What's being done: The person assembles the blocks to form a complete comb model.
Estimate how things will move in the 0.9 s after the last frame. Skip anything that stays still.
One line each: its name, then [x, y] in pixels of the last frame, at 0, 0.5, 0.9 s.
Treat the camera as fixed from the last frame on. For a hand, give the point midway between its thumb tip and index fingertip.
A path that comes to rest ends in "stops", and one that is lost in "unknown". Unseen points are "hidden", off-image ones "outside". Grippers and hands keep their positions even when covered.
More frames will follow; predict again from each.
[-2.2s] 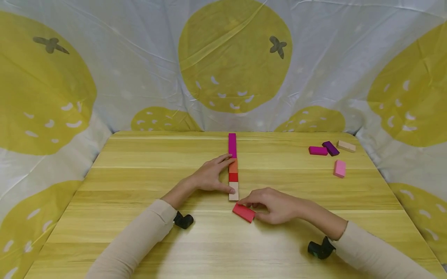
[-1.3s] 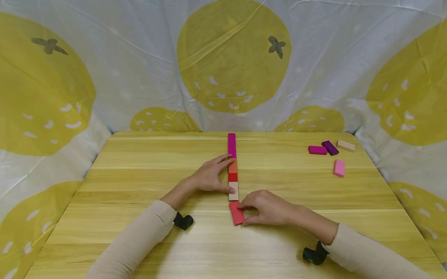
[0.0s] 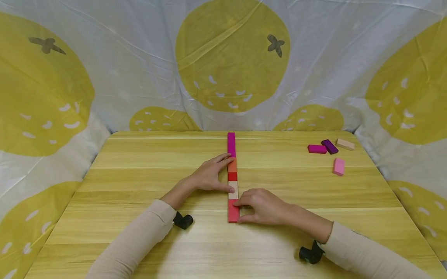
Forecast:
right hand: [231, 216] [231, 214] [244, 200]

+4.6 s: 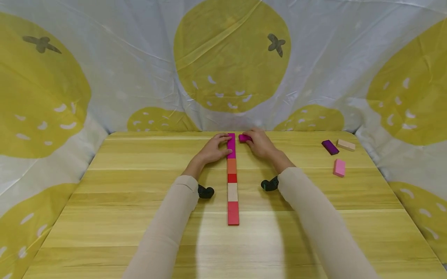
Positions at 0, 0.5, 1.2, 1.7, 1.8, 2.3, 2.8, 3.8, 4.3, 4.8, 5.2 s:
right hand: [240, 137] [236, 135] [235, 136] [242, 136] [243, 137] [255, 138] [271, 139] [313, 153] [332, 162] [332, 170] [332, 170]

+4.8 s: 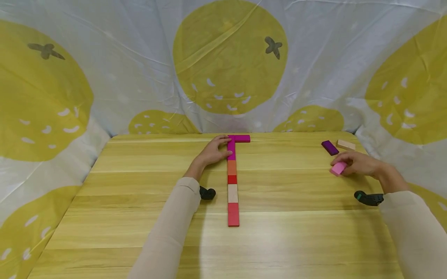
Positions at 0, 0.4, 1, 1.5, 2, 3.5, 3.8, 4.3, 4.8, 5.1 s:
light pink rectangular block: [339, 167] [337, 168] [320, 155] [294, 147] [275, 144] [243, 146] stops
right hand: [332, 170] [332, 170] [315, 158] [290, 148] [270, 145] [241, 148] [240, 148] [240, 147] [251, 142] [263, 138]

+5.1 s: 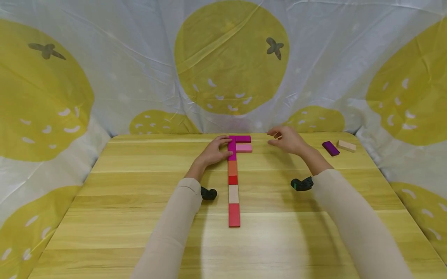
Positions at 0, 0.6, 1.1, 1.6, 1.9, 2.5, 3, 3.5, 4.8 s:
dark purple rectangular block: [331, 148] [331, 148] [331, 148] [331, 148] [331, 149] [324, 145] [307, 140] [290, 142] [251, 155]
right hand: [264, 139] [296, 135] [320, 138] [327, 147] [328, 148] [319, 145] [301, 141] [285, 143] [244, 156]

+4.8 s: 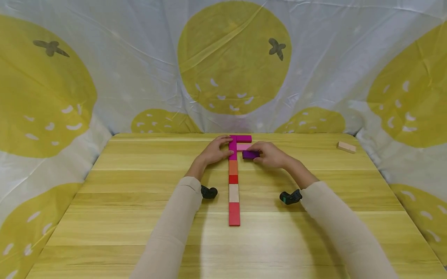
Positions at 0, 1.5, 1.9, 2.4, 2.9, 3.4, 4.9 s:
plain wooden rectangular block: [347, 147] [347, 147] [347, 147] [347, 147] [347, 147] [347, 147] [314, 145]
left hand: [229, 145] [229, 146] [227, 144] [230, 164] [231, 170] stops
right hand: [245, 156] [239, 161] [245, 157] [284, 145] [322, 141] [338, 145] [307, 145]

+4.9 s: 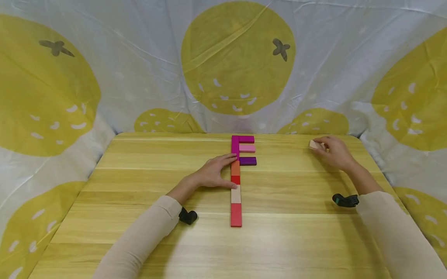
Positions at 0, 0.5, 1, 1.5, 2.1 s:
plain wooden rectangular block: [317, 146] [296, 151] [273, 161] [259, 167] [248, 171]
right hand: [310, 146] [288, 151] [266, 162] [251, 169] [243, 173]

